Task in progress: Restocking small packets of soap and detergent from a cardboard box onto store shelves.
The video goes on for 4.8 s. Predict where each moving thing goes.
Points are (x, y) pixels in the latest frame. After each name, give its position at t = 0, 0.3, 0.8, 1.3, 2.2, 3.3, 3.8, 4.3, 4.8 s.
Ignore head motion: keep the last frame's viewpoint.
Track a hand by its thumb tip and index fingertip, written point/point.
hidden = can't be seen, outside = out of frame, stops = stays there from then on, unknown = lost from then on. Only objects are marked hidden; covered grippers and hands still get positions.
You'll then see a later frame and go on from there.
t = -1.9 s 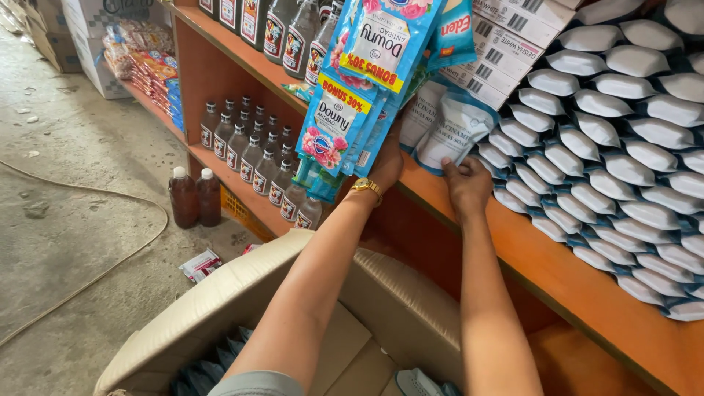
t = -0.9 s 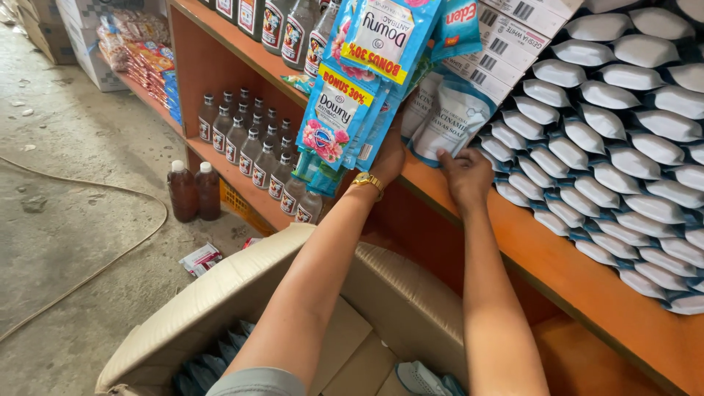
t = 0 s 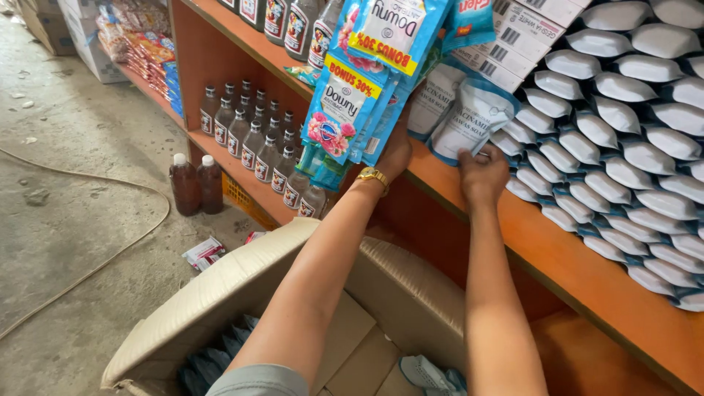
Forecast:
white and blue soap pouch: hidden hidden hidden hidden hidden outside (443, 380) (447, 368) (438, 366)
left hand: (401, 126)/(407, 100) (405, 120)/(408, 100) (414, 156)/(407, 145) (355, 268)/(357, 266) (270, 310)/(278, 306) (401, 368)/(404, 357) outside/(410, 382) outside/(415, 369) outside/(400, 369)
right hand: (463, 150)/(474, 148) (458, 147)/(469, 149) (446, 165)/(476, 150) (461, 231)/(473, 210) (299, 359)/(297, 343) outside/(421, 375) outside/(414, 394) outside/(426, 388) outside/(420, 390)

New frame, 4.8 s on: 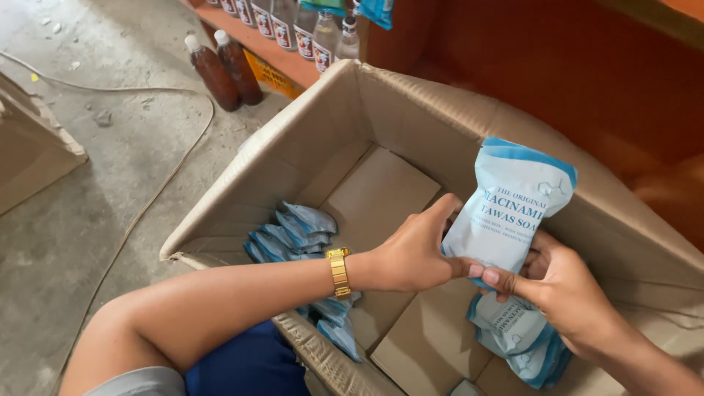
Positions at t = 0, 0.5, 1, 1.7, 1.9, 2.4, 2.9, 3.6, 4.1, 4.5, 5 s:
white and blue soap pouch: (507, 211) (507, 213) (491, 225) (486, 215) (489, 208) (604, 122) outside outside outside outside outside
left hand: (477, 270)/(461, 221) (472, 270)/(457, 230) (479, 250)/(472, 219) (475, 253)/(459, 228) (467, 254)/(449, 224) (483, 223)/(502, 169) outside outside (569, 1)/outside outside outside
right hand: (487, 271)/(489, 243) (485, 270)/(488, 248) (490, 262)/(488, 236) (481, 266)/(477, 232) (481, 259)/(478, 225) (569, 180)/(588, 156) outside outside outside outside outside

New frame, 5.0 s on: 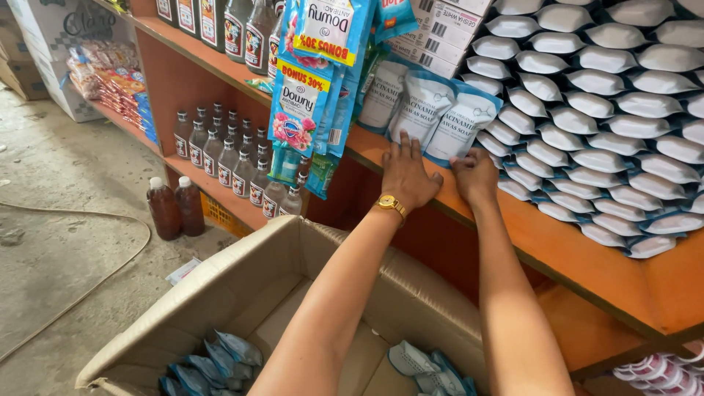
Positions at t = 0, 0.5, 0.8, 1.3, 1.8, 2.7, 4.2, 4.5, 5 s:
white and blue soap pouch: (461, 124) (459, 123) (460, 123) (461, 121) (462, 121) (465, 121) (617, 266) (617, 268) (637, 283)
left hand: (439, 175)/(412, 137) (436, 172)/(413, 140) (435, 172)/(412, 145) (434, 170)/(411, 148) (433, 170)/(412, 152) (428, 167)/(422, 145) (599, 287)/(597, 265) (586, 285)/(587, 261) (407, 338)/(412, 328)
right hand: (453, 158)/(466, 153) (460, 158)/(466, 152) (461, 159)/(467, 154) (447, 158)/(461, 152) (447, 154)/(457, 154) (448, 154)/(452, 152) (629, 334)/(639, 301) (633, 333)/(638, 308) (547, 324)/(538, 308)

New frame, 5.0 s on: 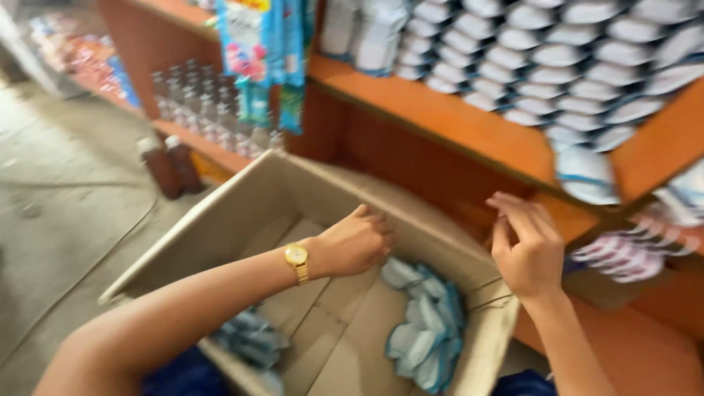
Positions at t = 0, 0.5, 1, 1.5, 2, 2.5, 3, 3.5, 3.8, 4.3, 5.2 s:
white and blue soap pouch: (583, 173) (583, 173) (583, 173) (583, 173) (583, 173) (583, 173) (583, 173) (583, 173) (583, 173) (583, 173) (596, 162)
white and blue soap pouch: hidden hidden hidden hidden (325, 324) (333, 278) (339, 250) (492, 154) (529, 152) (548, 144) (542, 142)
left hand: (385, 250)/(390, 241) (313, 274)/(309, 275) (265, 379)/(272, 354) (283, 344)/(288, 340) (333, 298)/(327, 292) (317, 249)/(330, 262) (333, 281)/(343, 265) (471, 176)/(472, 148) (512, 153)/(508, 147) (527, 173)/(544, 149) (511, 160)/(549, 148)
right hand: (505, 213)/(496, 200) (404, 279)/(392, 266) (371, 326)/(364, 316) (368, 328)/(363, 319) (345, 347)/(351, 322) (344, 312)/(345, 292) (340, 291)/(356, 254) (474, 220)/(485, 180) (515, 192)/(543, 159) (526, 186)/(556, 155) (576, 200)/(595, 169)

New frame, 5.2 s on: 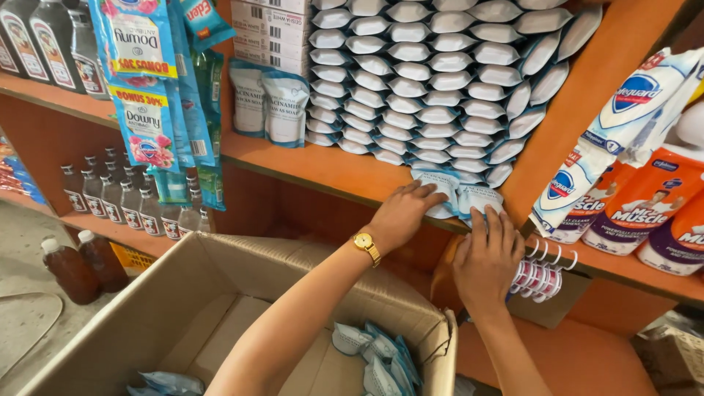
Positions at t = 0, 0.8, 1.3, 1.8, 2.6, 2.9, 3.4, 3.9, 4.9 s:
white and blue soap pouch: (481, 204) (480, 201) (480, 200) (480, 198) (468, 214) stops
left hand: (418, 209)/(444, 196) (426, 216)/(447, 200) (421, 217)/(444, 198) (422, 219)/(445, 196) (408, 231)/(419, 197) (377, 260)/(386, 242) (334, 345)/(336, 345) (323, 356)/(330, 345) (338, 348)/(336, 331)
right hand: (469, 237)/(476, 211) (469, 235)/(475, 210) (471, 232)/(473, 210) (464, 230)/(469, 206) (464, 243)/(476, 216) (414, 262)/(404, 248) (364, 333)/(362, 326) (365, 339)/(377, 333) (376, 325)/(379, 312)

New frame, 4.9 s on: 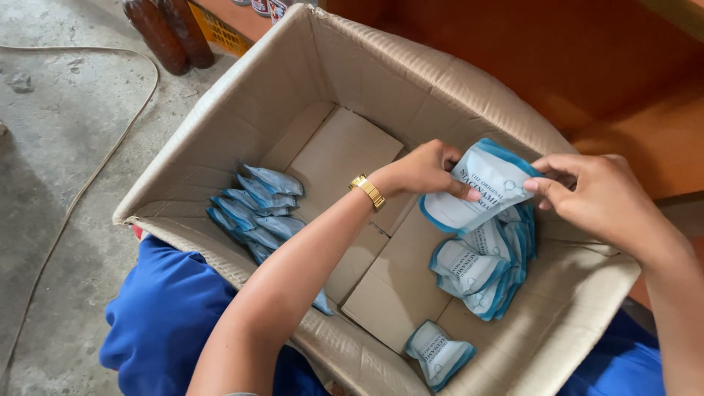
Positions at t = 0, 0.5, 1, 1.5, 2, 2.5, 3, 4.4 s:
white and blue soap pouch: (480, 186) (485, 173) (526, 95) outside outside outside outside outside
left hand: (475, 201)/(466, 181) (470, 183)/(467, 168) (503, 98)/(509, 100) outside outside outside outside (572, 20)/outside
right hand: (531, 187)/(533, 172) (539, 159)/(550, 131) (503, 189)/(522, 130) (614, 69)/outside (648, 31)/outside (632, 54)/outside (654, 52)/outside (652, 70)/(698, 5)

